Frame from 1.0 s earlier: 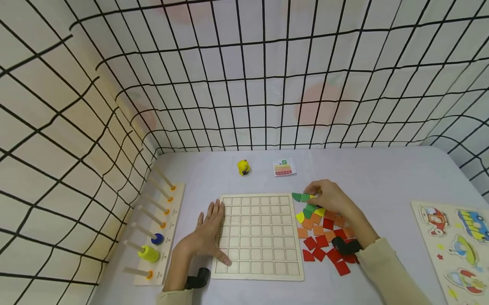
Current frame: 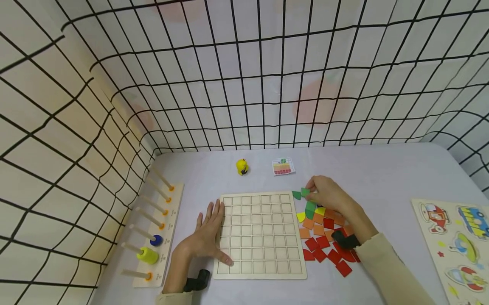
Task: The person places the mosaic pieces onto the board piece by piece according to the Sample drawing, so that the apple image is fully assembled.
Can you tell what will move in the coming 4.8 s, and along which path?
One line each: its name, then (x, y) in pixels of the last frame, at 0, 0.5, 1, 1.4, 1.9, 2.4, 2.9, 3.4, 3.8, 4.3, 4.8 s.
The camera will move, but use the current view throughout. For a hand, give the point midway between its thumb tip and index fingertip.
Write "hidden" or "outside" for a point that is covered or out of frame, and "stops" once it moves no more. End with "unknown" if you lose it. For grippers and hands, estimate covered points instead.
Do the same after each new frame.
green square tile: (305, 192) (279, 200) (266, 199) stops
green quarter-circle tile: (296, 195) hidden hidden hidden (296, 195) (297, 195) (298, 196) (299, 195) (288, 191) (258, 196) (256, 200)
right hand: (307, 195) (283, 199) (270, 199) (270, 199) (301, 195) (301, 194) (301, 196) (304, 196) (293, 190) (263, 197) (260, 200)

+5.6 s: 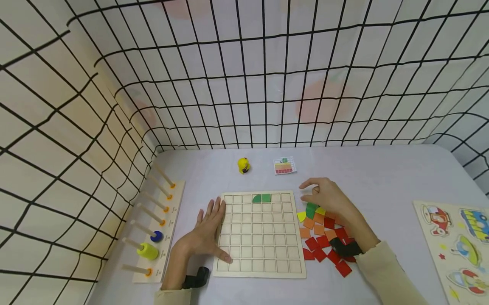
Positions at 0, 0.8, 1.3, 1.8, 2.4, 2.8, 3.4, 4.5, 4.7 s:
green quarter-circle tile: (310, 213) (310, 211) (307, 208) (308, 206) (296, 205) (269, 207) stops
right hand: (302, 193) (310, 210) (311, 207) (307, 206) (296, 205) (269, 209) (268, 207) (324, 202) (320, 203)

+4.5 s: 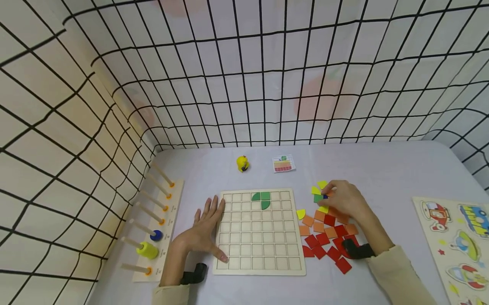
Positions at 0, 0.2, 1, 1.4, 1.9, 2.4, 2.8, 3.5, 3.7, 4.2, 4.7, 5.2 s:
green square tile: (318, 198) (316, 200) (277, 201) (258, 205) stops
blue semicircle tile: (325, 197) (325, 197) (325, 197) (325, 197) (325, 197) (325, 197) (325, 197) (319, 199) (317, 200) (317, 199) (306, 199) (249, 203)
right hand: (323, 199) (320, 201) (282, 201) (263, 206) (260, 206) (281, 198) (324, 198) (322, 200) (320, 201) (320, 200) (310, 200) (254, 205)

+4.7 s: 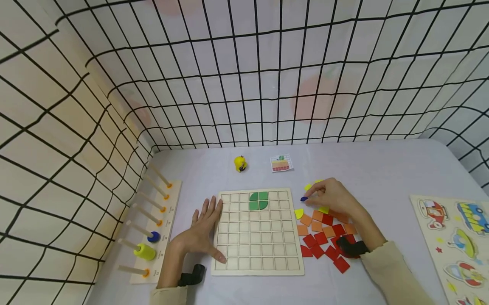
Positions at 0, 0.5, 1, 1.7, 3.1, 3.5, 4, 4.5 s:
blue semicircle tile: (304, 198) (246, 203) (243, 205) stops
right hand: (307, 200) (252, 205) (248, 206) (248, 208) (246, 207) (253, 202) (246, 207) (247, 208)

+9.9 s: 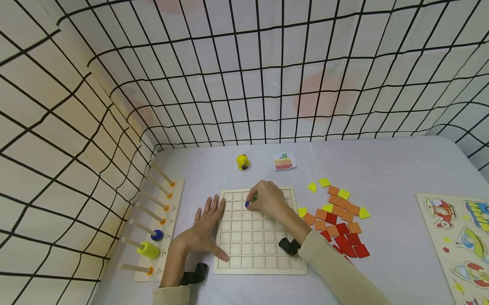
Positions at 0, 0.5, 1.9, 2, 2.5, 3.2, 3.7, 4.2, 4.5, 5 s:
yellow quarter-circle tile: (313, 186) (313, 186) (313, 186) (313, 186) (310, 189) (311, 193) (282, 208) (277, 210) stops
right hand: (250, 205) (247, 207) (321, 195) (322, 192) (312, 188) (313, 195) (284, 209) stops

